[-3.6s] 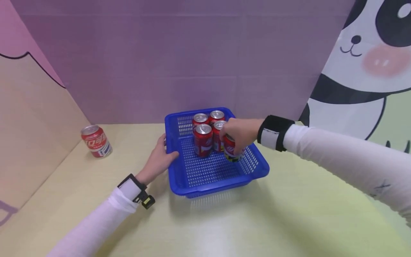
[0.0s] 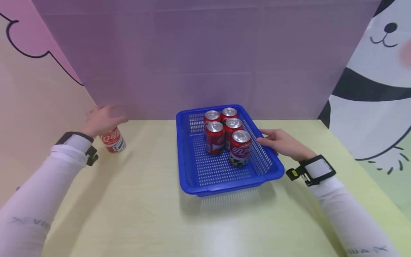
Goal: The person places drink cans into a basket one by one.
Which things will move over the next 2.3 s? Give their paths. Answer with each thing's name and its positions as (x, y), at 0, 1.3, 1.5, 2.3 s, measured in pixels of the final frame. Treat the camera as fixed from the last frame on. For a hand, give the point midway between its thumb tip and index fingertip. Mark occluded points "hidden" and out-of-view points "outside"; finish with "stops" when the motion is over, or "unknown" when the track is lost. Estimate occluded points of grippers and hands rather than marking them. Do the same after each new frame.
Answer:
red cola can with white-blue base: (112, 137) (114, 139) (115, 135) (188, 114)
left hand: (127, 107) (120, 133) (123, 129) (196, 111)

